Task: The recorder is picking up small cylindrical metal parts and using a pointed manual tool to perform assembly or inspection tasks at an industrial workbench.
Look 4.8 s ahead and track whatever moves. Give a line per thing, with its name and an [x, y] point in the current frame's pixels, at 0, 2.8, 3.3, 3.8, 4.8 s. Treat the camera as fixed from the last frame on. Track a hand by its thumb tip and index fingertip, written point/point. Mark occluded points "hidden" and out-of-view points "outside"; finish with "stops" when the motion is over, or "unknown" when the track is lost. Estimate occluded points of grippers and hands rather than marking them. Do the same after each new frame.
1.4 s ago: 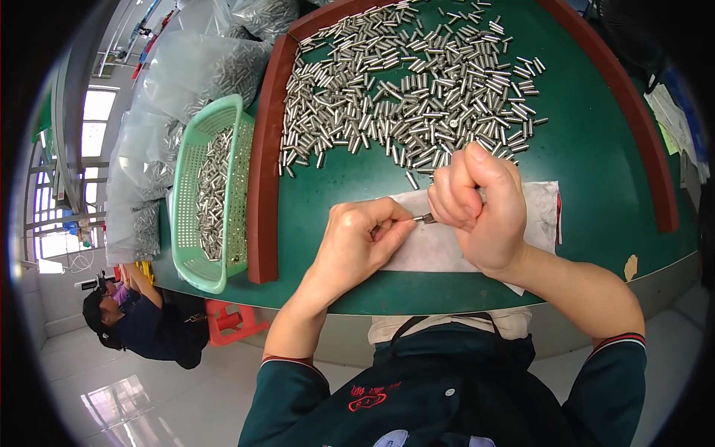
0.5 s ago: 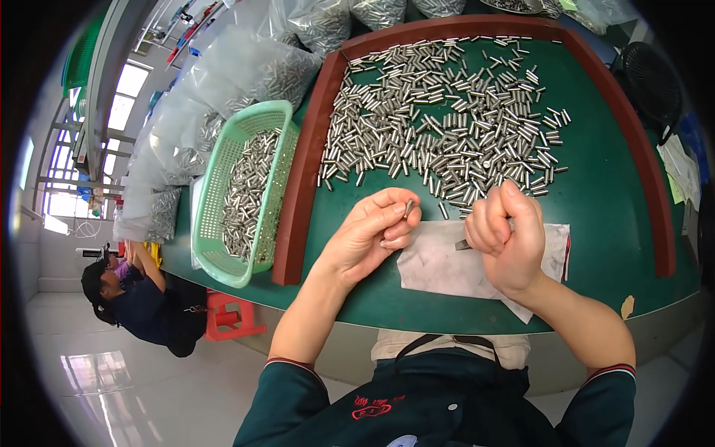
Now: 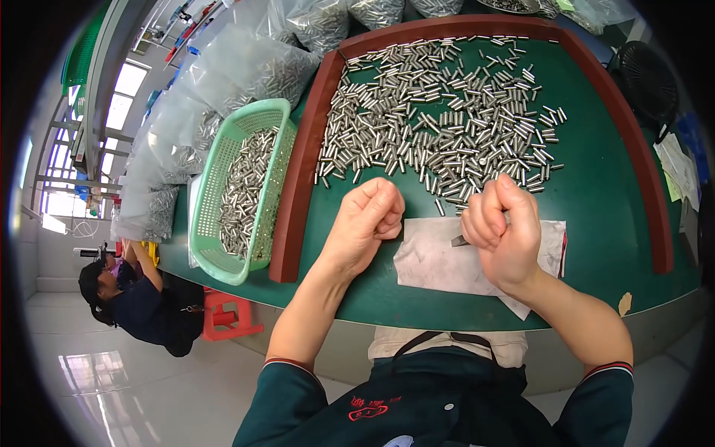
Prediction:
small steel pin: hidden [400, 188] [391, 185] [385, 190] hidden
left hand: [393, 187]/[397, 204] [390, 182]/[407, 182] [380, 179]/[405, 180] [375, 176]/[390, 189] [435, 210]/[422, 209]

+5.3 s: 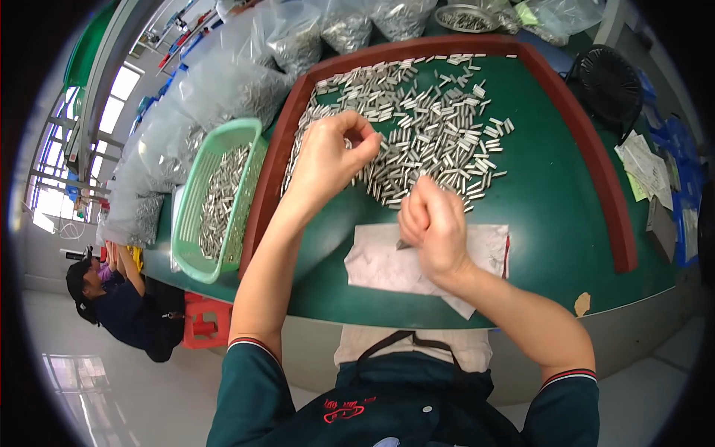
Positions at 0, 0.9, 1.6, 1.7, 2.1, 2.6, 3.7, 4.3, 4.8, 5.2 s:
pointed metal hand tool: [403, 244] hidden [398, 255] [413, 245] [464, 207] [423, 201] [416, 232] [403, 243] [403, 244] [396, 242]
left hand: [374, 138]/[365, 140] [445, 14]/[441, 7] [373, 192]/[376, 182] [375, 202]/[377, 194] [394, 216]/[394, 209] [396, 221]/[396, 217] [387, 256]/[383, 251] stops
right hand: [418, 179]/[424, 223] [385, 225]/[389, 256] [367, 317]/[394, 318] [450, 223]/[452, 256] [529, 139]/[521, 189] [470, 132]/[467, 187] [452, 169]/[453, 220] [436, 182]/[441, 233] [436, 184]/[441, 235] [424, 199]/[431, 249]

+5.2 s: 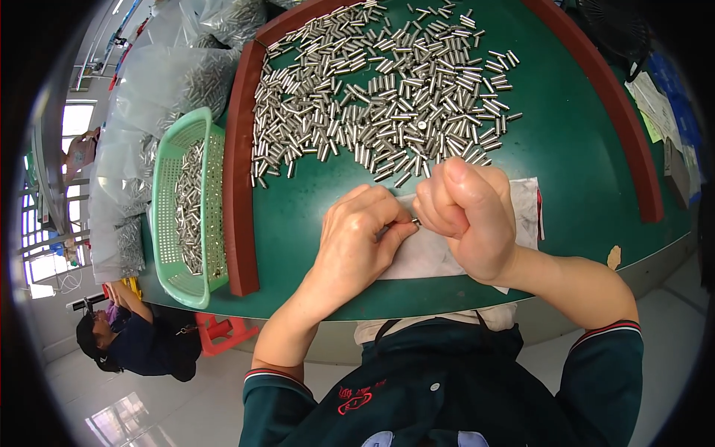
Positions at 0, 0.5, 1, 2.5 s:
small steel pin: [412, 222] [402, 211] [375, 183] [383, 181]
left hand: [405, 228]/[396, 224] [396, 219]/[391, 208] [363, 178]/[380, 169] [374, 184]/[376, 182]
right hand: [449, 158]/[463, 223] [454, 129]/[468, 193] unknown

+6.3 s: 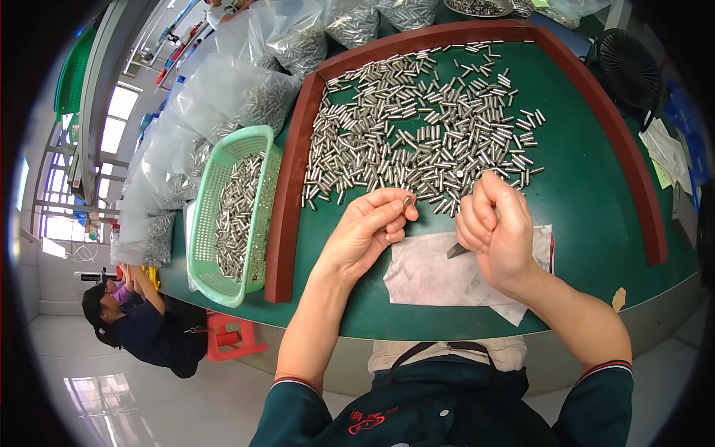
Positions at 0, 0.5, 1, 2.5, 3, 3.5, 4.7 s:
small steel pin: [407, 202] [382, 218] hidden hidden hidden hidden hidden
small steel pin: hidden hidden hidden [430, 255] [434, 255] [435, 254] [393, 201]
left hand: [397, 202]/[410, 198] [373, 185]/[386, 206] [409, 210]/[403, 207] [426, 260]/[421, 254] [424, 260]/[416, 257] [425, 260]/[417, 258] [384, 197]/[399, 194]

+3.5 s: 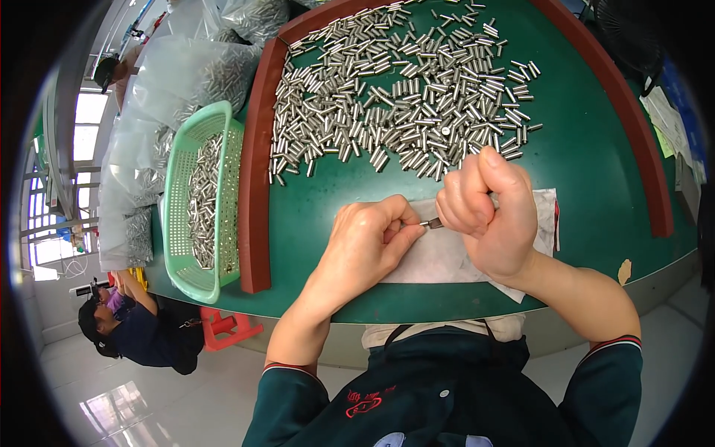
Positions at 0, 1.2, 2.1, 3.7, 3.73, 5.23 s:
small steel pin: [422, 225] [369, 167] [379, 175] hidden hidden hidden
left hand: [411, 231]/[402, 231] [357, 163]/[376, 158] [369, 176]/[373, 178] [418, 234]/[407, 231] [418, 234]/[407, 231] [419, 229]/[407, 231]
right hand: [483, 147]/[487, 212] [487, 149]/[497, 209] [483, 142]/[492, 206] [487, 137]/[495, 207] [486, 138]/[495, 208] [461, 175]/[468, 233]

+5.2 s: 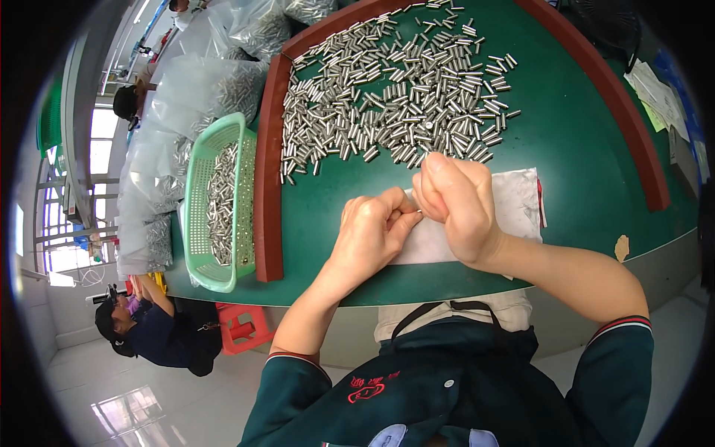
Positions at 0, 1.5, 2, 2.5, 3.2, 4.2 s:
left hand: [412, 214]/[401, 217] [331, 153]/[346, 180] [368, 165]/[368, 156] [372, 165]/[350, 175] [366, 166]/[363, 161] [362, 165]/[361, 156]
right hand: [431, 156]/[446, 208] [454, 121]/[470, 176] [453, 120]/[466, 174] [450, 123]/[466, 176] [449, 116]/[467, 173] unknown

